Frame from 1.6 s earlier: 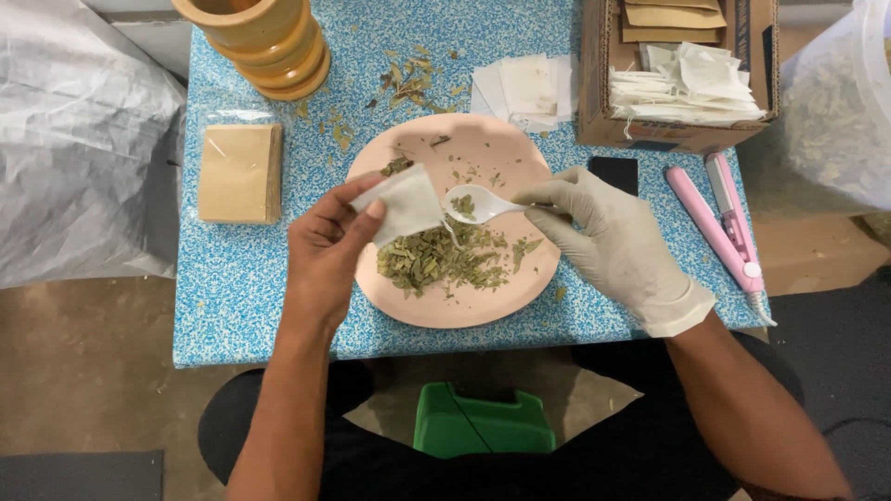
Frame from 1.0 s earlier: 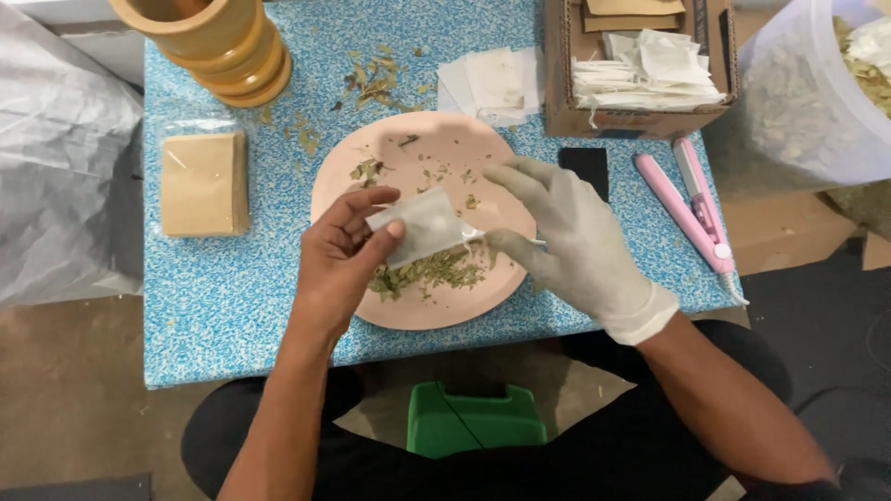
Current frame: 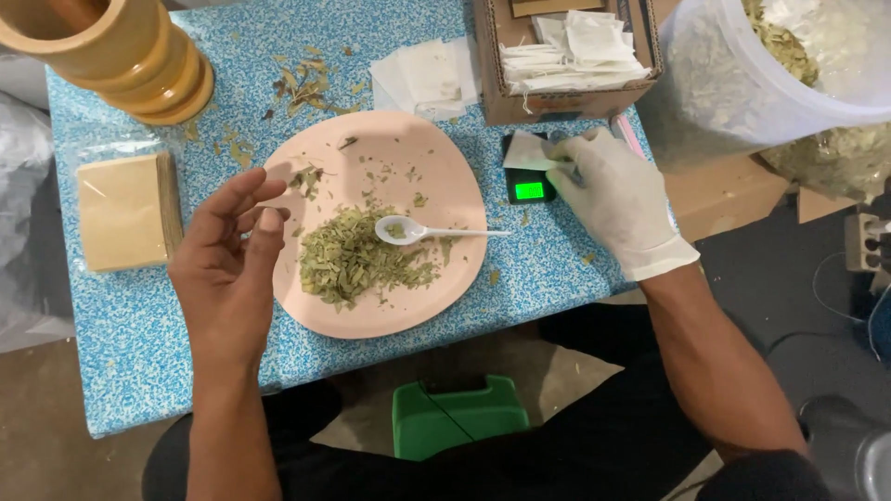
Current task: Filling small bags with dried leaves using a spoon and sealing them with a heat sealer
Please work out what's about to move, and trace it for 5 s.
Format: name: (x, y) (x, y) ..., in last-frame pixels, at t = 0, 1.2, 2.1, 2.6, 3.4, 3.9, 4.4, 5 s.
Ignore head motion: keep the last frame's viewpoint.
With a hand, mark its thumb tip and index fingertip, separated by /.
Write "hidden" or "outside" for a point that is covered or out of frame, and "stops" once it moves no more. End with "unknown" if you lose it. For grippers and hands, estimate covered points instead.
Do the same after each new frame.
small white tea bag: (529, 152) (541, 156) (538, 156) (539, 155) (552, 149) (445, 244) (392, 231) (399, 227)
left hand: (272, 213)/(258, 175) (213, 205)/(202, 178) (223, 202)/(221, 183) (224, 202)/(224, 183) (244, 208)/(245, 187) (462, 286)/(431, 206) (402, 261)/(377, 200) (403, 254)/(390, 191)
right hand: (553, 172)/(555, 157) (590, 153)/(608, 167) (573, 164)/(573, 168) (589, 153)/(576, 168) (603, 141)/(574, 144) (477, 219)/(457, 238) (427, 268)/(414, 172) (437, 231)/(415, 162)

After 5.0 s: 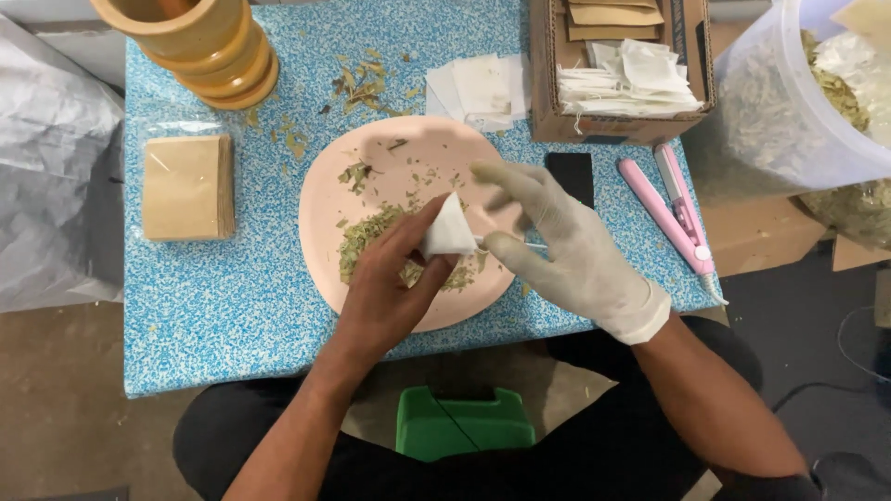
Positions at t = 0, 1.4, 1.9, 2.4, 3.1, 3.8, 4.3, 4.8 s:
small white tea bag: (448, 231) (427, 220) (438, 226) (442, 255) (442, 248) (425, 240) (408, 231) (411, 232)
pink heat sealer: (672, 212) (666, 206) (603, 238) (479, 232) (468, 225) (449, 220) (439, 208) (441, 208)
left hand: (450, 257)/(445, 196) (433, 251)/(422, 183) (435, 258)/(436, 190) (446, 271)/(454, 207) (444, 261)/(460, 229) (420, 237)/(438, 219) (412, 227)/(426, 210) (416, 230)/(429, 219)
right hand: (490, 238)/(479, 171) (648, 231)/(686, 197) (599, 265)/(574, 224) (493, 254)/(467, 205) (480, 241)/(467, 217) (468, 247)/(446, 199) (465, 237)/(438, 187) (466, 235)/(437, 190)

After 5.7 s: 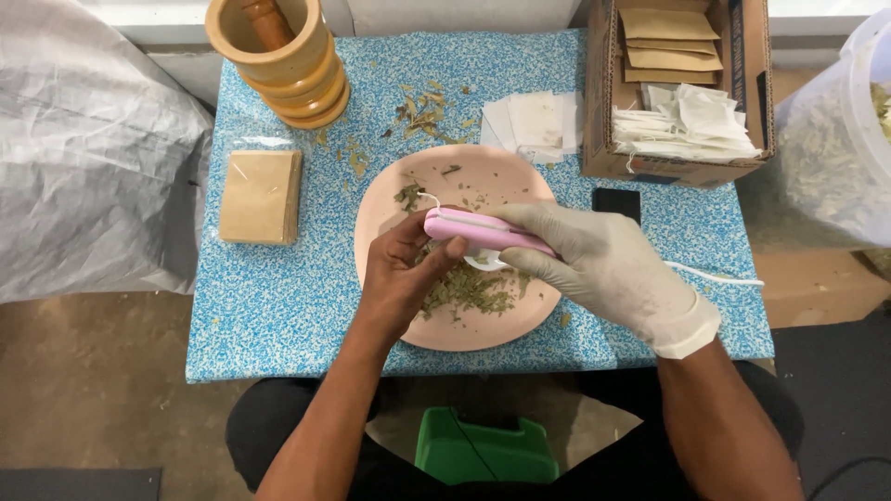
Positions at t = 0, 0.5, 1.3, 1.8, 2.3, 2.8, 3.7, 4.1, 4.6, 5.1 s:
right hand: (512, 258)/(491, 216) (506, 253)/(486, 211) (503, 249)/(492, 200) (492, 247)/(479, 203) stops

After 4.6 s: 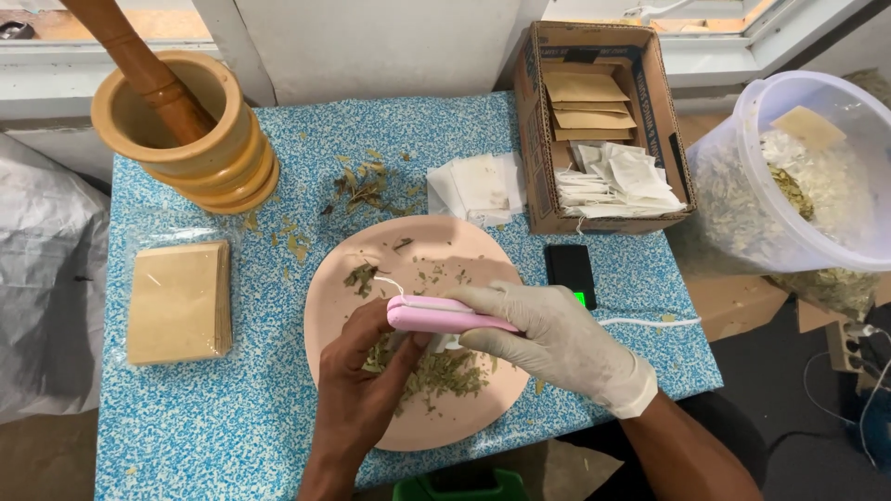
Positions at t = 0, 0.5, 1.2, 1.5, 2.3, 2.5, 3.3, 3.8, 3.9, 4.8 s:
small white tea bag: (434, 341) (434, 343) (442, 351) (443, 353) (444, 354) (444, 353) (435, 340) (446, 274) stops
pink heat sealer: (457, 316) (456, 321) (466, 334) (468, 338) (471, 334) (469, 328) (462, 317) (467, 248) stops
left hand: (425, 336)/(419, 301) (423, 336)/(417, 303) (429, 349)/(424, 312) (429, 351)/(426, 315) (434, 351)/(435, 318) (432, 344)/(437, 322) (434, 333)/(428, 320) (445, 263)/(435, 252) (434, 265)/(424, 254) (436, 265)/(432, 251)
right hand: (466, 338)/(444, 291) (466, 341)/(447, 299) (478, 356)/(447, 308) (478, 359)/(443, 316) (479, 355)/(441, 312) (467, 352)/(446, 314) (458, 338)/(447, 280) (463, 268)/(460, 218) stops

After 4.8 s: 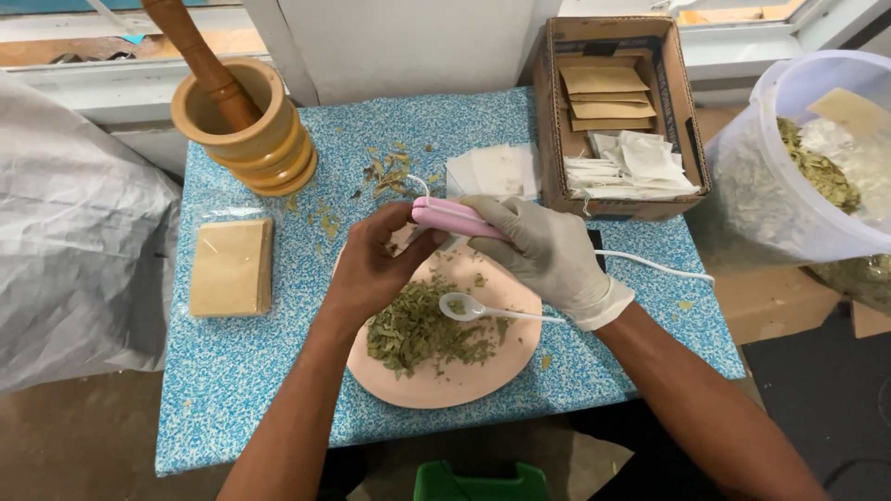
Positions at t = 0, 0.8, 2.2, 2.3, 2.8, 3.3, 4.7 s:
small white tea bag: (448, 239) (443, 238) (450, 244) (453, 246) (418, 223) (418, 215) (472, 273)
pink heat sealer: (472, 223) (471, 224) (479, 230) (482, 232) (542, 248) (661, 268) (671, 284)
left hand: (444, 232)/(441, 219) (441, 231)/(442, 216) (448, 237)/(447, 228) (449, 238)/(448, 230) (416, 225)/(415, 220) (411, 217)/(412, 207) (471, 282)/(471, 269)
right hand: (473, 241)/(465, 196) (452, 238)/(441, 193) (456, 242)/(447, 194) (456, 246)/(449, 198) (534, 267)/(530, 222) (647, 277)/(658, 251) (478, 265)/(466, 208)

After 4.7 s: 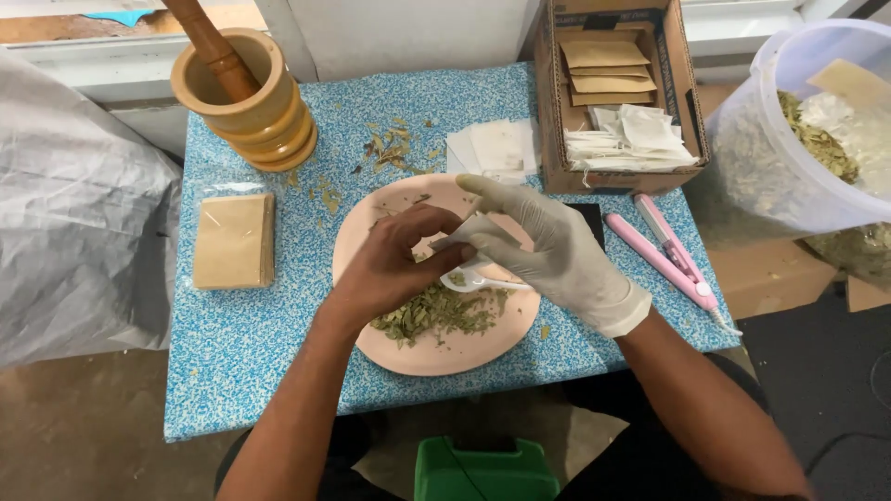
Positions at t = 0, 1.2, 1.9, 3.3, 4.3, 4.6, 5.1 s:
small white tea bag: (472, 239) (650, 137) stops
small white tea bag: hidden hidden (496, 151) (438, 234) (430, 249) (431, 244) (441, 240)
left hand: (471, 255)/(471, 242) (409, 197)/(415, 186) (384, 191)/(400, 175) (451, 239)/(445, 230) (439, 246)/(445, 240) (446, 255)/(446, 229) (456, 256)/(455, 202)
right hand: (478, 237)/(466, 180) (639, 150)/(643, 134) (502, 173)/(505, 151) (469, 213)/(453, 191) (459, 253)/(459, 232) (461, 245)/(460, 234) (464, 238)/(466, 232)

